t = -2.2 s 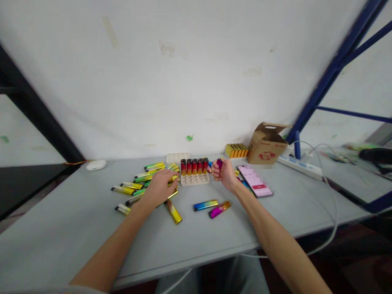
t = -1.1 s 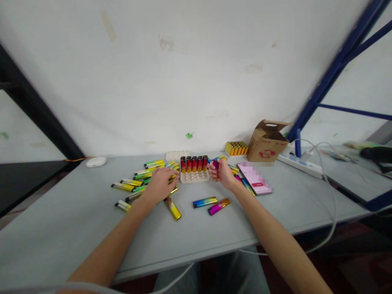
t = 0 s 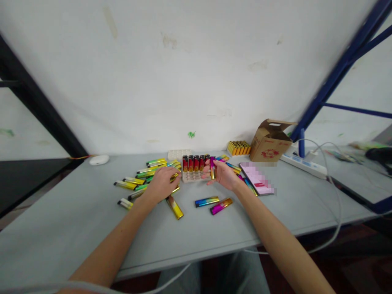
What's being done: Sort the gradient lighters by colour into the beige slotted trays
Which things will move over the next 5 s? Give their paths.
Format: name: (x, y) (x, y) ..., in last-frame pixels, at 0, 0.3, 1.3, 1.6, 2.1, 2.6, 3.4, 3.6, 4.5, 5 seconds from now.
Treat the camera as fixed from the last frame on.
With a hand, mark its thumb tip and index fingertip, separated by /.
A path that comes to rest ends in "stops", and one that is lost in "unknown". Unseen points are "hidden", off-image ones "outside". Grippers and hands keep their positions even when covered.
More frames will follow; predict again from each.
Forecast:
magenta-gold gradient lighter: hidden hidden hidden hidden (225, 166) (225, 166) (225, 167) (224, 168) (219, 167) (199, 175)
left hand: (179, 176)/(180, 178) (179, 176)/(180, 177) (179, 176)/(181, 177) (179, 176)/(180, 177) (179, 176)/(180, 179) (180, 176)/(181, 178) (181, 176)/(181, 179) (181, 176)/(181, 179) (184, 177)/(187, 178) (201, 188)/(202, 180)
right hand: (212, 161)/(206, 164) (212, 158)/(206, 160) (210, 167)/(209, 161) (213, 163)/(210, 158) (225, 166)/(222, 166) (220, 169)/(219, 168) (221, 168)/(217, 167) (221, 169)/(219, 168) (217, 159)/(210, 158) (205, 172)/(204, 167)

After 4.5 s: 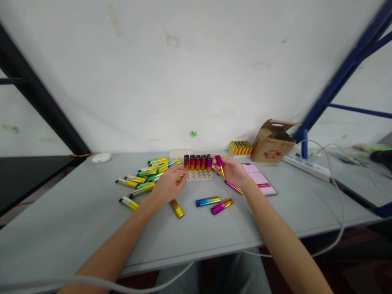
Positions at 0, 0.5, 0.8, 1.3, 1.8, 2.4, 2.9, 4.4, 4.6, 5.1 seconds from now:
magenta-gold gradient lighter: (220, 167) (201, 175) (194, 171) (178, 165) (174, 166) (168, 169) (172, 169) (181, 170) (186, 174) (193, 176)
left hand: (185, 176)/(188, 177) (202, 187)/(203, 180) (198, 178)/(198, 175) (184, 169)/(185, 165) (173, 163)/(177, 163) (166, 159)/(171, 171) (172, 163)/(175, 169) (185, 165)/(184, 167) (193, 176)/(191, 171) (200, 181)/(201, 178)
right hand: (219, 159)/(212, 158) (207, 171)/(206, 166) (215, 161)/(209, 159) (225, 153)/(220, 154) (229, 153)/(223, 152) (234, 151)/(227, 151) (234, 151)/(226, 151) (230, 152)/(224, 152) (222, 156)/(221, 157) (203, 174)/(200, 170)

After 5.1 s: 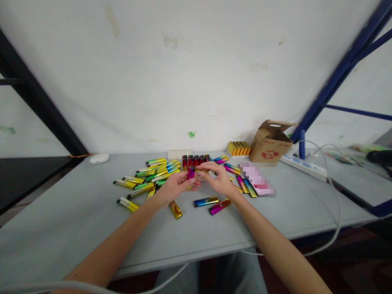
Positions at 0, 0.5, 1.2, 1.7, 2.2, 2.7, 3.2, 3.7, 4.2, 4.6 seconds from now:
magenta-gold gradient lighter: (190, 176) (189, 177) (206, 167) (202, 166) stops
magenta-gold gradient lighter: (214, 170) (214, 170) (214, 170) (214, 170) (214, 170) (214, 170) (214, 170) (217, 170) (217, 167) (221, 151)
left hand: (198, 182)/(199, 179) (198, 182)/(197, 183) (190, 171)/(190, 169) (190, 169)/(190, 172) (169, 160)/(173, 163) (177, 170)/(180, 170) (180, 173)/(181, 173) (181, 174)/(183, 175) stops
right hand: (200, 175)/(198, 171) (197, 175)/(195, 169) (210, 163)/(210, 159) (206, 168)/(204, 164) (209, 168)/(204, 161) (209, 169)/(207, 157) (220, 165)/(218, 160) (219, 166)/(217, 167) (215, 168)/(216, 167) (226, 155)/(225, 155)

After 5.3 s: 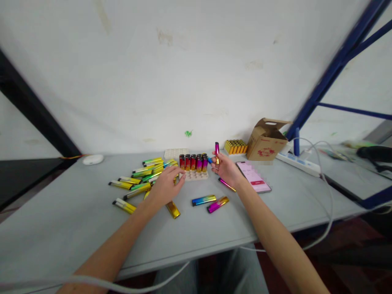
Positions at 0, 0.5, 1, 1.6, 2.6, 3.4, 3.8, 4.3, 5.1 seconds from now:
magenta-gold gradient lighter: (217, 153) (192, 175) (179, 169) (173, 171) (165, 170) (174, 172) (175, 177) (176, 175) (172, 174)
left hand: (184, 175)/(186, 177) (189, 174)/(193, 177) (177, 162)/(182, 164) (171, 159)/(179, 168) (163, 161)/(166, 172) (171, 159)/(178, 175) (175, 163)/(175, 182) (175, 161)/(180, 179) (173, 163)/(174, 180)
right hand: (216, 155)/(214, 154) (193, 183)/(191, 187) (198, 169)/(195, 178) (210, 158)/(206, 163) (212, 158)/(209, 162) stops

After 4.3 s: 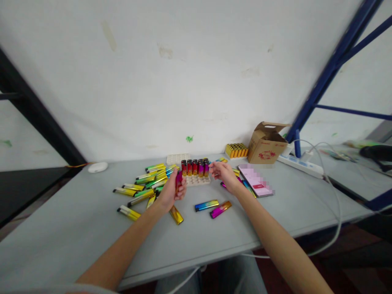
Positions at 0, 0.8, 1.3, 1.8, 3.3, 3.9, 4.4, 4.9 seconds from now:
magenta-gold gradient lighter: (179, 180) (175, 179) (177, 180) (181, 178) (197, 173) stops
left hand: (178, 166)/(183, 184) (176, 169)/(177, 185) (177, 169)/(178, 185) (183, 171)/(185, 175) (187, 182)/(188, 179) (188, 188)/(190, 185) (184, 189)/(191, 186) (188, 187)/(191, 185)
right hand: (213, 162)/(210, 167) (215, 162)/(211, 166) (214, 162)/(212, 167) (212, 163)/(210, 169) (199, 174)/(198, 170) (202, 170)/(198, 166) (216, 162)/(214, 160) (226, 186)/(225, 181)

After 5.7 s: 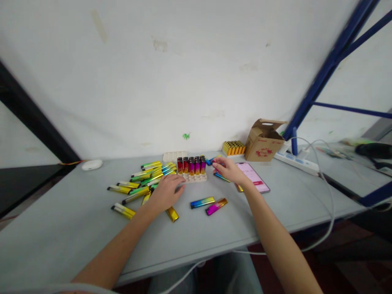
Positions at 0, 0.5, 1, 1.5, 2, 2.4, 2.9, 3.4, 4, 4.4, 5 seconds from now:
magenta-gold gradient lighter: (220, 167) (221, 162) (222, 163) (221, 162) (221, 164) (217, 165) (217, 166) (216, 166) (216, 164) (220, 161) (214, 158)
right hand: (211, 165)/(211, 165) (220, 151)/(214, 158) (219, 153)/(221, 166) (221, 152)/(219, 167) (219, 155)/(222, 168) (215, 158)/(216, 169) (214, 157)/(216, 170) (214, 157)/(215, 171) (214, 165)/(209, 161) (218, 158)/(212, 157) (215, 158)/(210, 153)

